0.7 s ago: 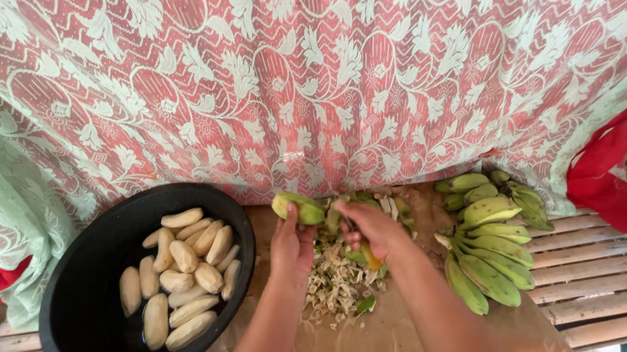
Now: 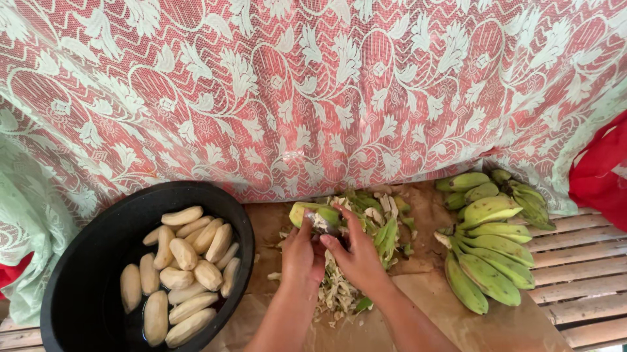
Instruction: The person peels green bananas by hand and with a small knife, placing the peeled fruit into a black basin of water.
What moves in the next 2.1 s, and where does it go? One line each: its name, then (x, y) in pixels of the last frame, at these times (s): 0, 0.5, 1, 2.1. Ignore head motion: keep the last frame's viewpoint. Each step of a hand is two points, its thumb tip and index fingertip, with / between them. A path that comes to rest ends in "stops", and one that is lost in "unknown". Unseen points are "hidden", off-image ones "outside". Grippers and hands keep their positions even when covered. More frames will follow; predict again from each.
green banana: (315, 216) (319, 216) (302, 224) (313, 222)
small yellow-handled knife: (343, 238) (357, 252) (365, 249) (354, 272)
left hand: (306, 213)/(316, 212) (304, 213)/(314, 211) (290, 212)/(303, 207) (301, 221)/(308, 208)
right hand: (322, 237)/(336, 203) (342, 222)/(340, 217) (345, 218)/(358, 197) (343, 245)/(336, 228)

